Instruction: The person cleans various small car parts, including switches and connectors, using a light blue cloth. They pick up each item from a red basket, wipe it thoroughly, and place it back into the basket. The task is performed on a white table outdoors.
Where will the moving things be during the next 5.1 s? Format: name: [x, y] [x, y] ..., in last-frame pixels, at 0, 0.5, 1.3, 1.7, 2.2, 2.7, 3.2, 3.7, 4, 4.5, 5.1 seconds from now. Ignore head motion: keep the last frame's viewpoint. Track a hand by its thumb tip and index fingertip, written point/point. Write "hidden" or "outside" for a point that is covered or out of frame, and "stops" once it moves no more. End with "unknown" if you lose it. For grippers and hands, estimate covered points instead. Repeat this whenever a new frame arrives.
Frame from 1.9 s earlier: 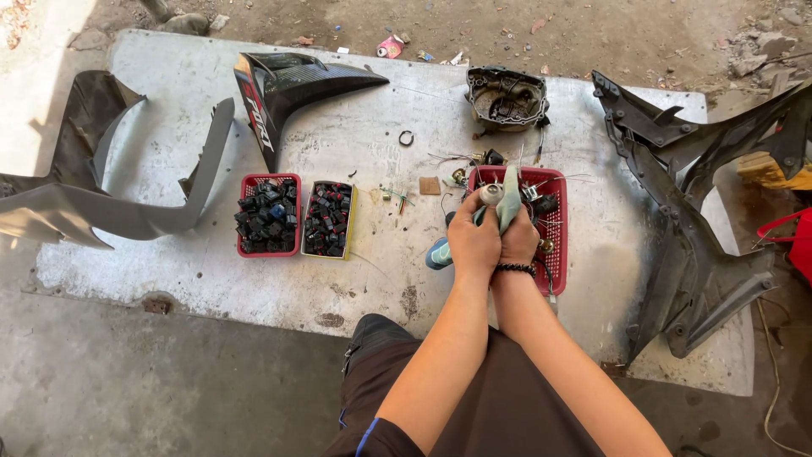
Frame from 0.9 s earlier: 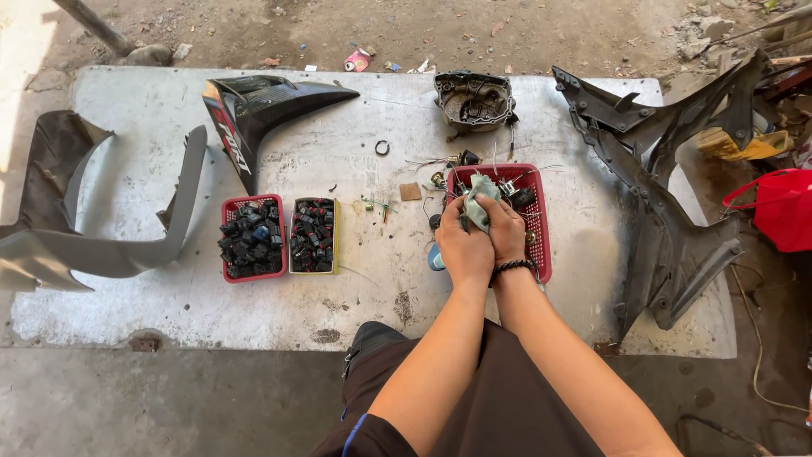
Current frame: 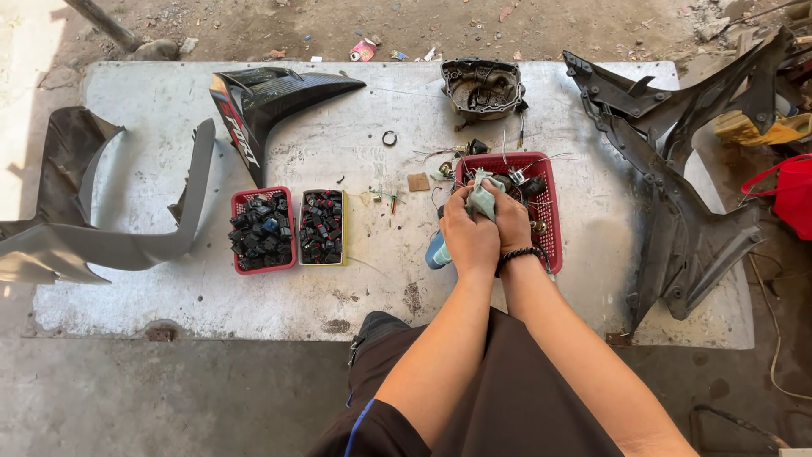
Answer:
light blue cloth: [482, 199] [479, 191] [508, 212] [508, 213] [513, 209] [512, 213] [509, 210] [505, 211] [505, 211] [500, 223] [490, 224]
left hand: [478, 210]/[473, 189] [477, 203]/[475, 188] [513, 224]/[502, 210] [510, 216]/[504, 210] [512, 222]/[508, 208] [512, 229]/[506, 211] [507, 219]/[505, 209] [498, 226]/[502, 210] [495, 225]/[499, 210] [488, 236]/[495, 219] [484, 228]/[487, 213]
right hand: [474, 189]/[478, 186] [474, 186]/[479, 185] [506, 203]/[507, 200] [500, 212]/[505, 204] [504, 200]/[514, 205] [508, 202]/[515, 207] [501, 207]/[511, 208] [501, 202]/[503, 205] [501, 204]/[502, 206] [494, 214]/[493, 224] [483, 217]/[484, 223]

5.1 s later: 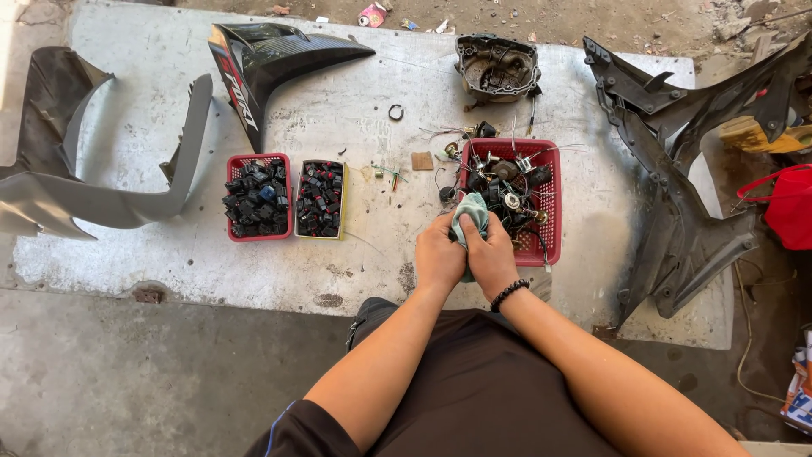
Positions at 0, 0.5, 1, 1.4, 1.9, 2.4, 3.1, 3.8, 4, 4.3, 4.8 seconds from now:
light blue cloth: [468, 220] [461, 237] [452, 239] [450, 241] [448, 247] [453, 248] [446, 250] [461, 256] [462, 256] [462, 253] [458, 261]
white bulb socket with wires: hidden hidden hidden hidden hidden [438, 241] [426, 213] [462, 219] [465, 222] stops
left hand: [462, 224]/[466, 208] [461, 229]/[462, 207] [455, 233]/[455, 213] [452, 234]/[449, 219] [450, 237]/[452, 225] [453, 241]/[456, 228] [433, 221]/[427, 203] [458, 234]/[472, 210] [459, 237]/[474, 213] [456, 239]/[466, 212] [457, 239]/[462, 219]
right hand: [461, 212]/[462, 218] [471, 211]/[459, 232] [459, 216]/[447, 231] [458, 218]/[447, 234] [455, 219]/[447, 235] [469, 218]/[451, 228] [459, 219]/[468, 229] [478, 212]/[465, 228] [478, 216]/[468, 227] [478, 215]/[469, 226] [476, 211]/[464, 233]

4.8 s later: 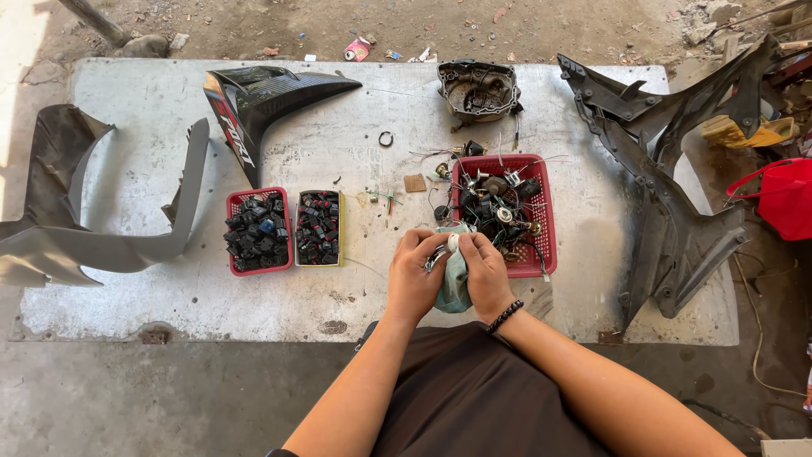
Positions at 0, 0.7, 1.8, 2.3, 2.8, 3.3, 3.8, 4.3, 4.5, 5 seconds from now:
light blue cloth: [453, 277] [452, 265] [454, 261] [458, 262] [460, 263] [464, 260] [464, 267] [468, 271] stops
white bulb socket with wires: [452, 242] [445, 241] [439, 237] [446, 239] [450, 241] [453, 239] [455, 249] [460, 244] [465, 246] [470, 238]
left hand: [450, 255]/[453, 237] [447, 253]/[450, 234] [438, 250]/[442, 236] [446, 251]/[448, 240] [449, 254]/[450, 242] [452, 250]/[450, 242] [456, 258]/[455, 248] [461, 258]/[463, 248] [463, 255]/[466, 247] [466, 253]/[468, 239]
right hand: [466, 227]/[457, 249] [457, 230]/[452, 246] [447, 236]/[447, 243] [457, 228]/[457, 236] [460, 231]/[456, 236] [465, 229]/[460, 233] [471, 242]/[465, 240] [479, 231]/[474, 246] [477, 236]/[473, 249] [488, 232]/[481, 249]

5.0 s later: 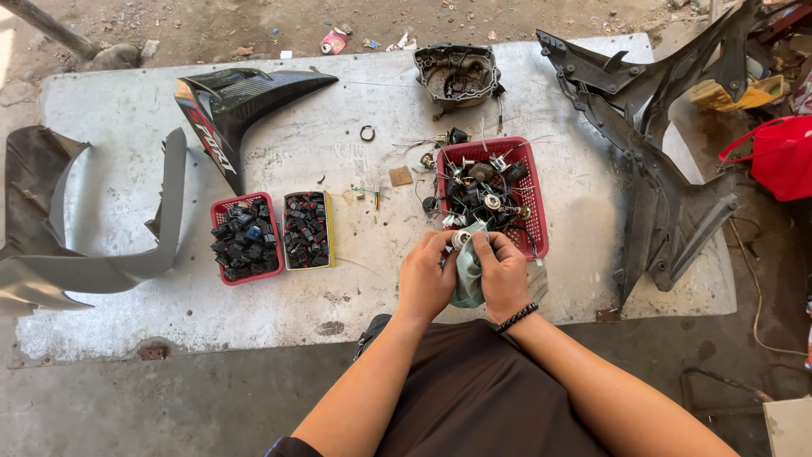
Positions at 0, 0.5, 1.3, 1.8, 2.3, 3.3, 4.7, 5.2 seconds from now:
light blue cloth: [468, 269] [463, 272] [462, 276] [470, 275] [467, 280] [462, 285] [465, 304] [431, 312]
white bulb socket with wires: [461, 237] [457, 239] [459, 235] [468, 244] [464, 244] [450, 229] [460, 208] [460, 208]
left hand: [459, 253]/[459, 239] [455, 252]/[454, 241] [453, 243]/[458, 250] [464, 254]/[460, 249] [460, 254]/[456, 250] [453, 233]/[447, 222] [464, 257]/[459, 240] [424, 260]/[419, 252]
right hand: [480, 229]/[474, 246] [474, 231]/[464, 240] [476, 232]/[467, 246] [491, 227]/[481, 242] [480, 230]/[472, 243] [472, 240]/[469, 250] [479, 255]/[464, 266] [439, 288]/[435, 305]

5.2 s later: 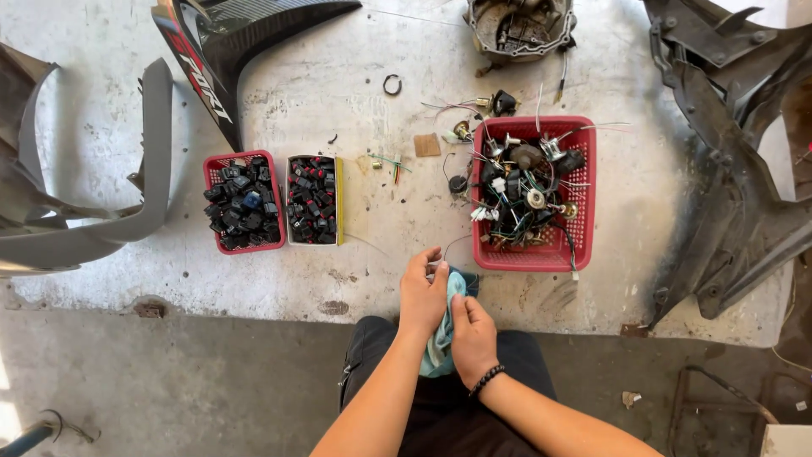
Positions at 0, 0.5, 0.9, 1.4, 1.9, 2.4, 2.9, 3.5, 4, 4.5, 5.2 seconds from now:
light blue cloth: [443, 328] [440, 282] [444, 249] [445, 229] [413, 243] [413, 244] [446, 243] [457, 274] stops
round black socket with wires: [457, 184] [457, 184] [457, 184] [457, 184] [457, 184] [453, 187] [450, 203] [441, 234] [432, 247] [436, 239] [443, 231]
brass bulb socket with wires: [462, 129] [462, 129] [462, 129] [462, 129] [462, 129] [462, 129] [462, 129] [462, 162] [442, 145] stops
left hand: [444, 266]/[439, 251] [420, 231]/[414, 219] [433, 226]/[432, 215] [436, 217]/[442, 202] [448, 222]/[460, 212] [451, 219]/[453, 206] [446, 238]/[450, 231] [454, 256]/[459, 252] [448, 268]/[458, 269] [438, 245]/[429, 251] [447, 232]/[445, 235]
right hand: [456, 301]/[449, 318] [468, 270]/[451, 275] [460, 235]/[453, 236] [437, 239]/[454, 220] [440, 243]/[454, 224] [444, 239]/[454, 222] [450, 232]/[460, 221] [473, 228]/[451, 240] [491, 229]/[453, 255] [449, 258]/[454, 237] [464, 254]/[459, 239]

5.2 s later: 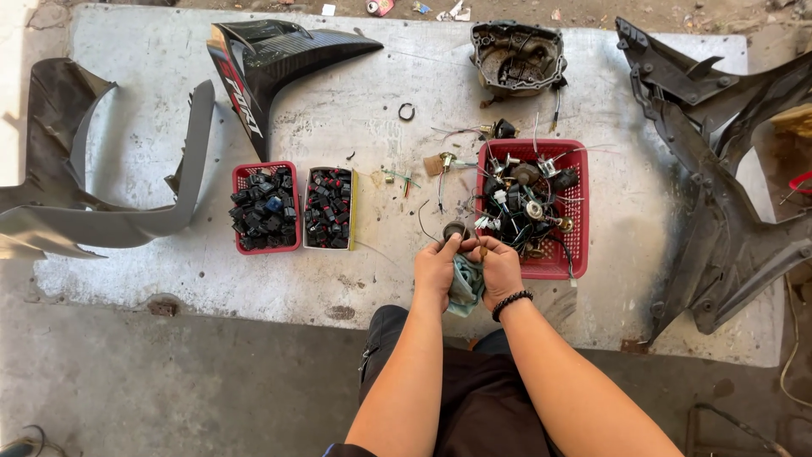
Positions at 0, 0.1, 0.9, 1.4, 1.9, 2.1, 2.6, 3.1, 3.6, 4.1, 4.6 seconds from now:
light blue cloth: [464, 282] [466, 279] [461, 271] [451, 296] [453, 301] [459, 303] [465, 285] [472, 275] [471, 272] [469, 291] [481, 265]
round black socket with wires: [454, 232] [452, 230] [446, 252] [439, 267] [444, 273] [449, 275] [455, 266] [463, 263] [458, 262] [453, 271] [455, 258]
left hand: [458, 235]/[455, 242] [458, 235]/[460, 241] [444, 248]/[451, 239] [430, 262]/[441, 257] [434, 261]/[448, 258] [439, 257]/[457, 262] [442, 250]/[464, 263] [451, 248]/[473, 258] [444, 251]/[470, 249] [441, 254]/[462, 255] [442, 238]/[465, 239]
right hand: [473, 259]/[468, 244] [473, 254]/[468, 240] [470, 234]/[476, 226] [451, 283]/[443, 256] [450, 291]/[445, 263] [455, 289]/[452, 270] [464, 281]/[457, 258] [467, 283]/[466, 257] [464, 281]/[462, 256] [461, 286]/[461, 270] [465, 286]/[462, 259]

